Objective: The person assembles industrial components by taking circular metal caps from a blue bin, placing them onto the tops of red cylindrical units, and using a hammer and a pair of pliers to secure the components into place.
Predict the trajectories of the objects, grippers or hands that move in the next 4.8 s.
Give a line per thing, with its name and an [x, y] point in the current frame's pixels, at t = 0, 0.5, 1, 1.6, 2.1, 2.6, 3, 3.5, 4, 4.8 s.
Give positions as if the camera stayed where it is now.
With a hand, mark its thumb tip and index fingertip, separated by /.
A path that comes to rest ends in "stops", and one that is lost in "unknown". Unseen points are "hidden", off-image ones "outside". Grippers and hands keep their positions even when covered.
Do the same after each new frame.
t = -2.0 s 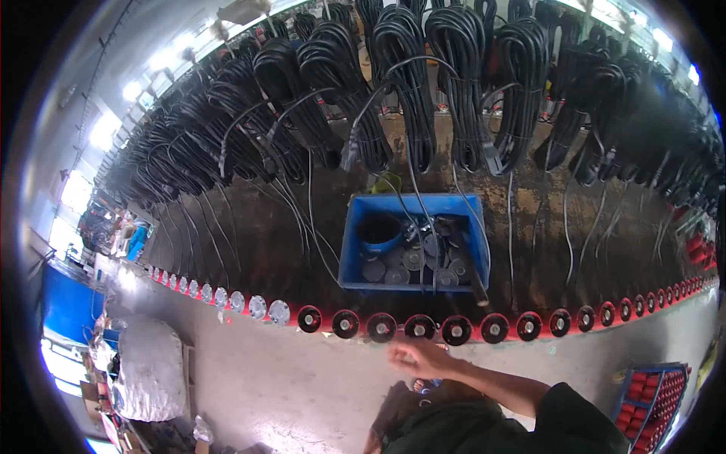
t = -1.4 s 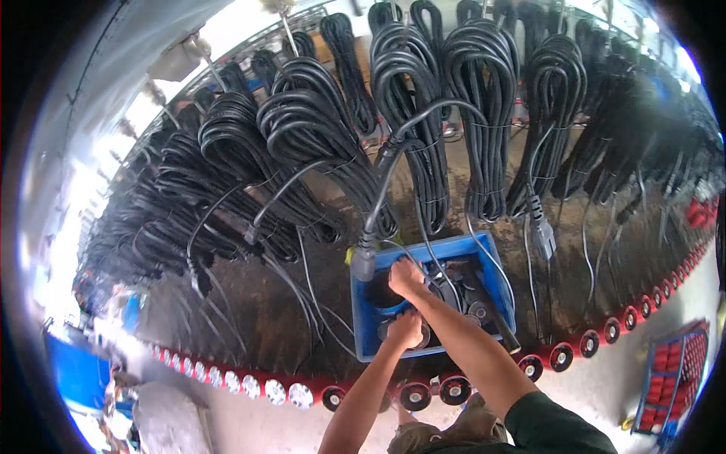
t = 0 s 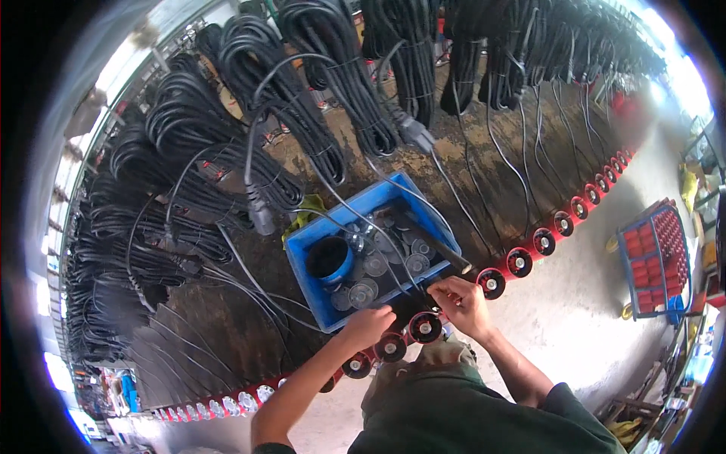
round silver metal cap: hidden hidden hidden [371, 335] [345, 377] [326, 380] [304, 364] [336, 396] [333, 405] [346, 399]
thin black rubber ring: hidden hidden hidden [390, 356] [346, 378] [328, 379] hidden hidden hidden hidden
left hand: [387, 325]/[390, 319] [374, 317]/[394, 310] [371, 318]/[388, 309] [348, 338]/[362, 310] [356, 392]/[337, 350] [335, 401]/[308, 365] [316, 379]/[279, 360] [347, 404]/[320, 389] [336, 413]/[320, 401] [336, 398]/[330, 388]
right hand: [437, 296]/[434, 290] [445, 323]/[443, 314] [457, 324]/[454, 317] [400, 346]/[394, 337] [340, 363]/[335, 357] [338, 358]/[337, 350] [330, 369]/[330, 356] [329, 253]/[330, 250] [342, 244]/[340, 238] [337, 246]/[335, 246]

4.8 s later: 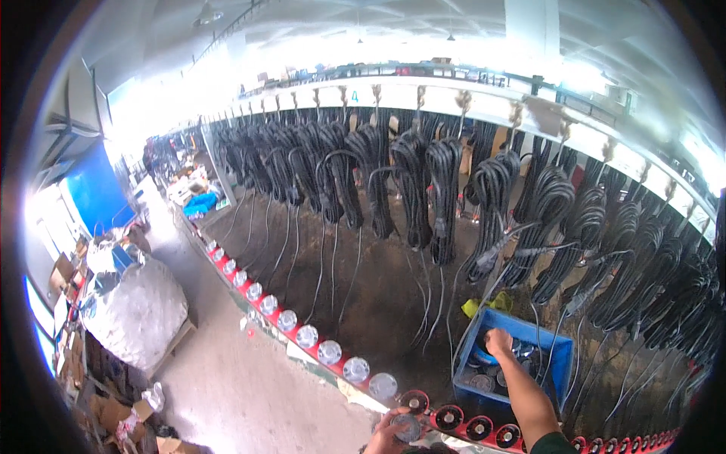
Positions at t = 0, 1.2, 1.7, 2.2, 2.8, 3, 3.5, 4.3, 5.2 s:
round silver metal cap: [406, 428] [373, 438] [381, 434] [390, 429] [406, 426] [416, 415] [412, 403] stops
left hand: [403, 421]/[404, 411] [369, 434]/[371, 423] [378, 429]/[380, 419] [384, 423]/[388, 413] [391, 421]/[401, 415] [406, 426]/[407, 417] [417, 420]/[395, 391] [422, 419]/[404, 389] [418, 418]/[411, 399]
right hand: [486, 340]/[485, 339] [417, 409]/[413, 394] [416, 407]/[413, 394] [414, 408]/[412, 393] [419, 435]/[416, 423] [428, 417]/[432, 408] [424, 404]/[427, 398] [431, 400]/[432, 395] [432, 407]/[429, 397]

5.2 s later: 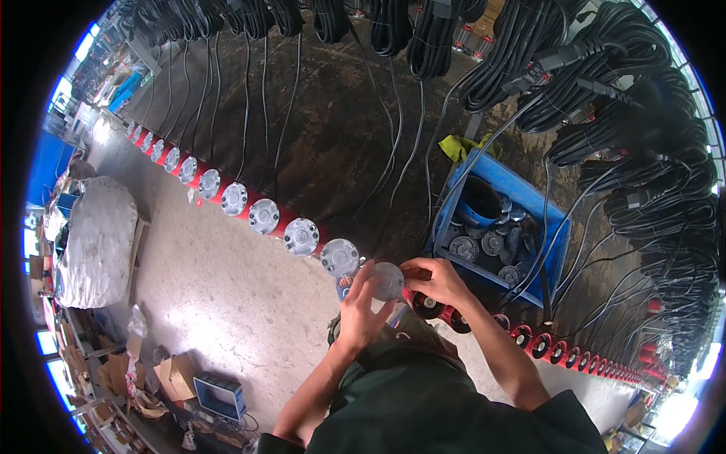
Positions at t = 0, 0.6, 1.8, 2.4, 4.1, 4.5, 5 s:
dark-handled hammer: [546, 293] [546, 293] [540, 330] [420, 303] [424, 301] [424, 300] [424, 295]
left hand: [391, 301]/[380, 276] [390, 299]/[383, 278] [402, 296]/[371, 260] [406, 293]/[377, 258] [413, 296]/[379, 256] stops
right hand: [407, 285]/[402, 269] [409, 278]/[406, 267] [524, 333]/[520, 342] [424, 322]/[436, 318] [428, 319]/[441, 312] [426, 320]/[438, 314] [429, 313]/[440, 306]

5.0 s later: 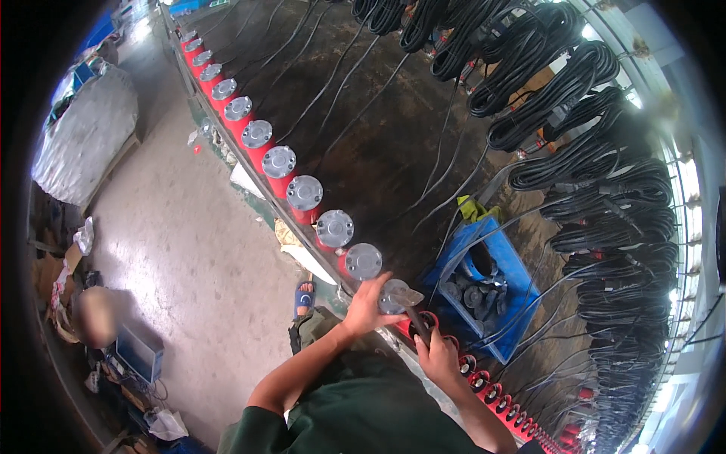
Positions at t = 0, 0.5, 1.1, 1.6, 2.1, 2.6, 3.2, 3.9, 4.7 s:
dark-handled hammer: [416, 320] [419, 324] [422, 323] [427, 320] [429, 324] [435, 329] [430, 316] [423, 330] [427, 323]

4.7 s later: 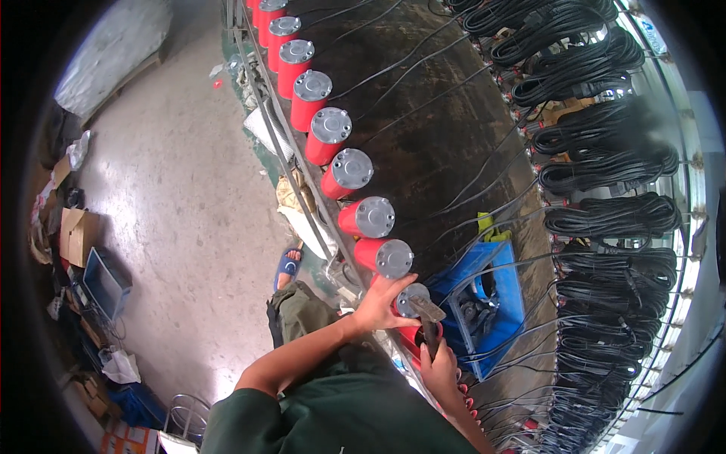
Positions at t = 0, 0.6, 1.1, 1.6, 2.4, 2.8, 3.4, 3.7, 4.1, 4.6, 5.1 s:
dark-handled hammer: [430, 329] [425, 331] [438, 334] [427, 327] [394, 331] [406, 359] [460, 381] [467, 384] [466, 361] [453, 374] hidden
left hand: [416, 324]/[412, 274] [411, 319]/[411, 275] [411, 319]/[410, 277] [410, 319]/[407, 273] [398, 314]/[406, 276] [384, 303]/[403, 269] [380, 295]/[394, 254] [360, 296]/[379, 248] [352, 310]/[392, 287] [364, 311]/[397, 292] [373, 318]/[402, 291]
right hand: [424, 346]/[432, 342] [422, 352]/[430, 348] [428, 354]/[435, 349] [423, 350]/[429, 343] [404, 351]/[411, 350] [425, 376]/[427, 377] [474, 401]/[473, 402] [483, 391]/[479, 385] [478, 355]/[482, 346] [469, 333]/[477, 329] [485, 313]/[481, 313]

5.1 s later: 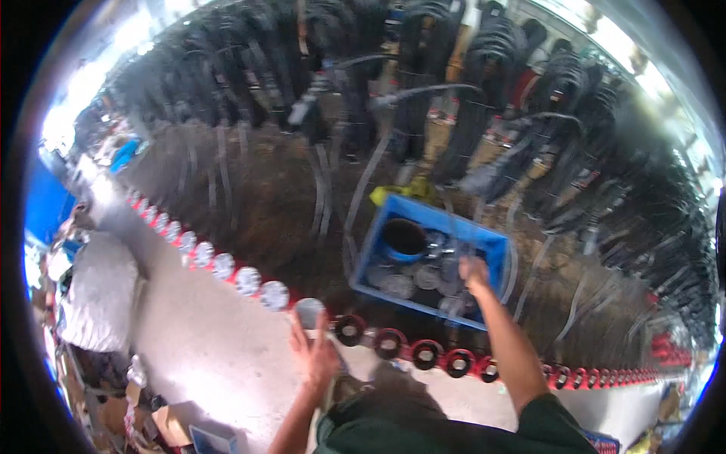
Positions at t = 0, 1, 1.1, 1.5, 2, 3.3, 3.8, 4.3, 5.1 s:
pliers: [463, 263] [376, 320] [369, 316] [369, 304] [370, 306] [364, 306] [357, 310] [368, 317] [348, 306]
left hand: [330, 344]/[322, 311] [351, 329]/[320, 296] [347, 328]/[319, 299] [345, 326]/[321, 299] [345, 326]/[324, 299] stops
right hand: [465, 263]/[467, 265] [394, 335]/[382, 306] [396, 322]/[372, 299] [401, 303]/[369, 286] [399, 301]/[368, 290] [388, 328]/[380, 307] [370, 335]/[372, 329] [382, 331]/[380, 315] [370, 313]/[344, 292]

